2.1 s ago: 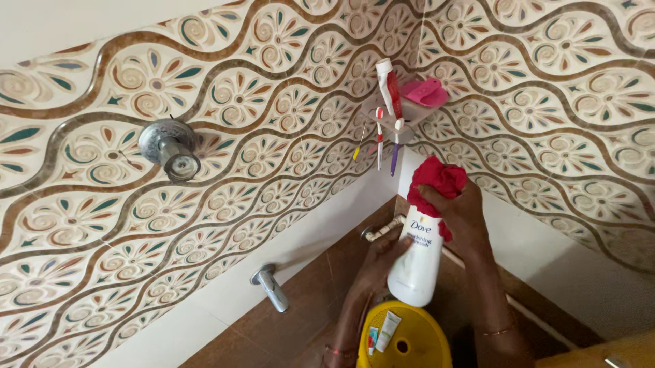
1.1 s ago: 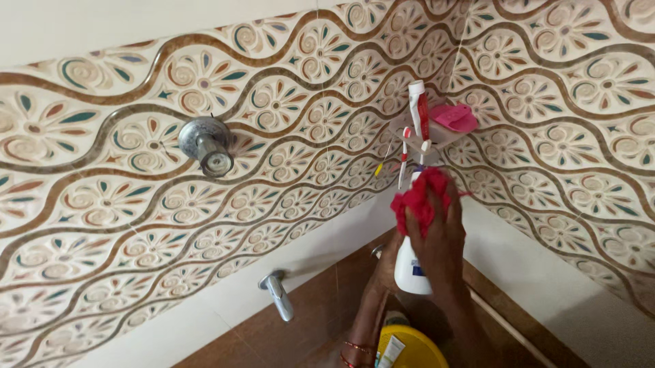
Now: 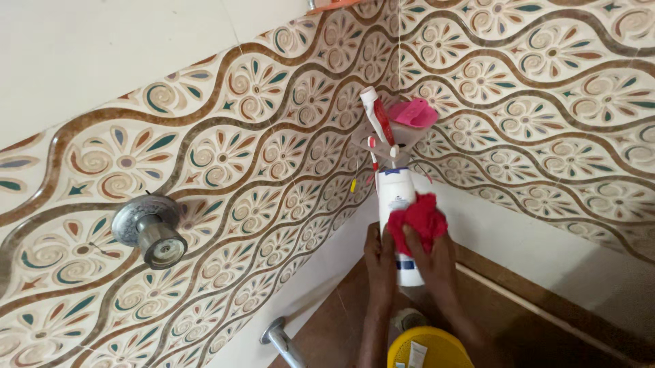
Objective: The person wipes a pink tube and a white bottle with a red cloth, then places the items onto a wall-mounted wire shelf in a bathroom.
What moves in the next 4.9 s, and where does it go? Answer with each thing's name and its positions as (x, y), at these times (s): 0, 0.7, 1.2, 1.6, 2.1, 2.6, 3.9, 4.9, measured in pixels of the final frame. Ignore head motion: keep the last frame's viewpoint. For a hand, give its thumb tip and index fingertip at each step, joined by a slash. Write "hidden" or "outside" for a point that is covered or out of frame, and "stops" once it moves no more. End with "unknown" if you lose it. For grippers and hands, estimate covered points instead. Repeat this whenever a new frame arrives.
white Dove body wash bottle: (400, 225) (422, 226) (423, 232) (423, 214) (427, 235) (431, 214) (426, 211) (414, 228)
red cloth: (418, 223) (444, 243) (412, 182) (445, 247) (441, 205) (462, 260) (458, 257) (407, 261)
left hand: (391, 227)/(397, 227) (416, 231)/(408, 218) (400, 239)/(415, 220) (429, 242)/(418, 219) (412, 234)/(429, 237) (425, 219)/(428, 209) (447, 227)/(422, 213) (397, 244)/(430, 234)
right hand: (410, 229)/(418, 214) (438, 248)/(436, 218) (411, 197)/(414, 163) (432, 263)/(448, 232) (431, 214)/(433, 199) (442, 263)/(458, 243) (434, 279)/(458, 250) (399, 274)/(407, 240)

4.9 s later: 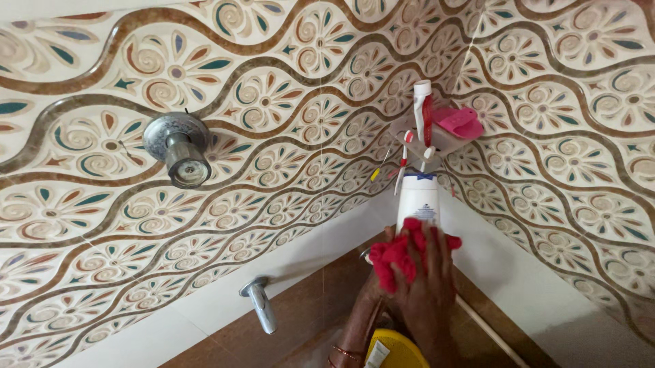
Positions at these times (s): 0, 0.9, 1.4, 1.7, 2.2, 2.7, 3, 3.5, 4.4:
white Dove body wash bottle: (418, 227) (416, 241) (419, 243) (420, 234) (428, 252) (431, 246) (433, 234) (427, 258) (412, 290)
red cloth: (404, 254) (423, 240) (421, 226) (418, 273) (437, 196) (442, 219) (435, 223) (440, 225) (447, 326)
left hand: (397, 238)/(431, 237) (405, 254)/(416, 241) (415, 250)/(415, 228) (411, 242)/(429, 242) (411, 241)/(430, 255) (432, 258)/(425, 235) (427, 233)/(431, 220) (416, 255)/(418, 247) (395, 275)/(410, 294)
right hand: (392, 264)/(411, 233) (421, 253)/(436, 233) (416, 234)/(416, 208) (418, 279)/(422, 257) (438, 181)/(430, 179) (440, 219)/(463, 190) (435, 235)/(436, 212) (438, 230)/(446, 206) (426, 317)/(422, 303)

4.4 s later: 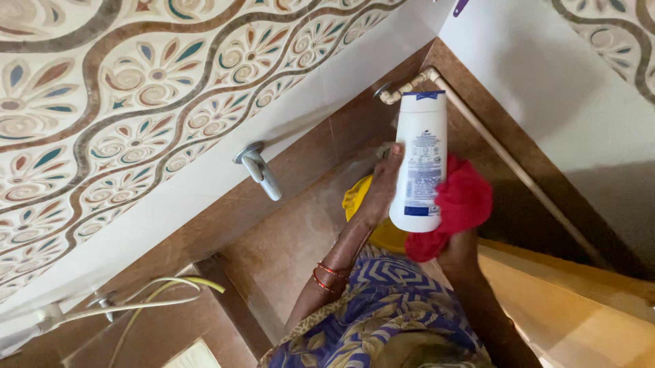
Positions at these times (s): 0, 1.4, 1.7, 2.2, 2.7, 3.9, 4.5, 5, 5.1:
white Dove body wash bottle: (421, 162) (421, 207) (415, 214) (419, 211) (404, 190) (406, 181) (412, 204) (416, 203) (411, 187)
red cloth: (456, 206) (440, 152) (430, 171) (442, 194) (456, 188) (388, 230) (447, 182) (428, 160) (402, 194)
left hand: (402, 146)/(419, 165) (414, 192)/(440, 200) (394, 196)/(423, 203) (400, 210)/(429, 212) (379, 185)/(414, 185) (362, 181)/(411, 184) (394, 196)/(424, 199) (390, 186)/(418, 181) (371, 181)/(418, 174)
right hand: (432, 197)/(431, 180) (447, 136)/(451, 133) (423, 182)/(443, 162) (444, 189)/(440, 182) (457, 200)/(467, 188) (385, 237)/(389, 220) (442, 181)/(445, 163) (416, 185)/(438, 150) (392, 215)/(402, 187)

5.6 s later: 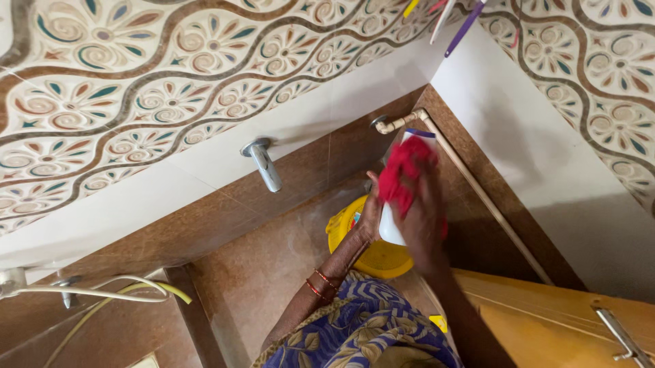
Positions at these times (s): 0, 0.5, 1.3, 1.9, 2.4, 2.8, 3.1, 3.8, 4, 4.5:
white Dove body wash bottle: (405, 190) (413, 190) (413, 202) (412, 204) (405, 200) (403, 196) (409, 223) (406, 224) (420, 218) (406, 206)
red cloth: (405, 174) (424, 256) (409, 226) (402, 210) (396, 196) (394, 228) (427, 178) (426, 176) (445, 173) (425, 205)
left hand: (375, 171)/(413, 181) (413, 184)/(436, 189) (395, 182)/(429, 198) (401, 192)/(424, 198) (389, 186)/(412, 193) (379, 176)/(414, 189) (397, 193)/(425, 203) (417, 213)/(425, 207) (425, 220)/(433, 204) (387, 179)/(426, 189)
right hand: (387, 190)/(408, 160) (426, 250)/(408, 223) (417, 235)/(424, 208) (401, 221)/(392, 192) (392, 212)/(389, 180) (378, 244)/(380, 218) (419, 192)/(425, 164) (414, 190)/(426, 161) (440, 174)/(449, 160) (417, 221)/(431, 198)

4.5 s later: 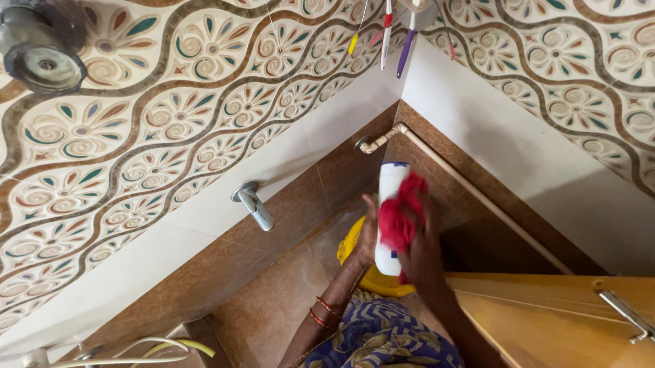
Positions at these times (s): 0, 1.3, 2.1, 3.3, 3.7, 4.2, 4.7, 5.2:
white Dove body wash bottle: (390, 219) (412, 201) (387, 188) (390, 189) (401, 181) (396, 182) (396, 140) (415, 141)
red cloth: (402, 216) (427, 206) (407, 252) (496, 180) (391, 207) (374, 223) (389, 196) (442, 180)
left hand: (365, 197)/(406, 199) (399, 182)/(422, 179) (377, 172)/(392, 174) (377, 177)/(406, 175) (386, 182)/(409, 172) (377, 178)/(402, 180) (380, 141)/(406, 128) (410, 159)/(390, 122)
right hand: (398, 232)/(405, 207) (419, 212)/(417, 200) (404, 244)/(405, 228) (481, 176)/(490, 164) (387, 228)/(396, 204) (369, 243)/(374, 219) (374, 203)/(392, 181) (412, 185)/(426, 164)

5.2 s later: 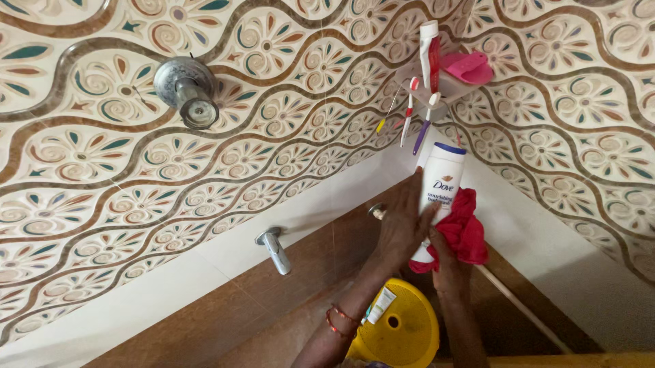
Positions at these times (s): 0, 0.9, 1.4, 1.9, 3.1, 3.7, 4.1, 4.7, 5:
white Dove body wash bottle: (438, 197) (427, 216) (420, 225) (430, 228) (431, 219) (412, 217) (417, 242) (418, 218) (428, 213)
red cloth: (458, 233) (450, 200) (417, 237) (418, 265) (461, 262) (398, 256) (431, 181) (445, 276) (476, 276)
left hand: (436, 208)/(420, 179) (432, 202)/(433, 196) (420, 223)/(423, 212) (408, 205)/(435, 222) (443, 217)/(427, 201) (397, 208)/(417, 211) (413, 223)/(424, 232) (419, 212)/(427, 210) (430, 210)/(428, 210)
right hand: (433, 234)/(445, 219) (424, 211)/(446, 186) (402, 253)/(415, 222) (408, 269)/(416, 246) (437, 263)/(437, 251) (391, 267)/(397, 241) (424, 192)/(439, 171) (430, 265)/(429, 250) (461, 269)/(454, 252)

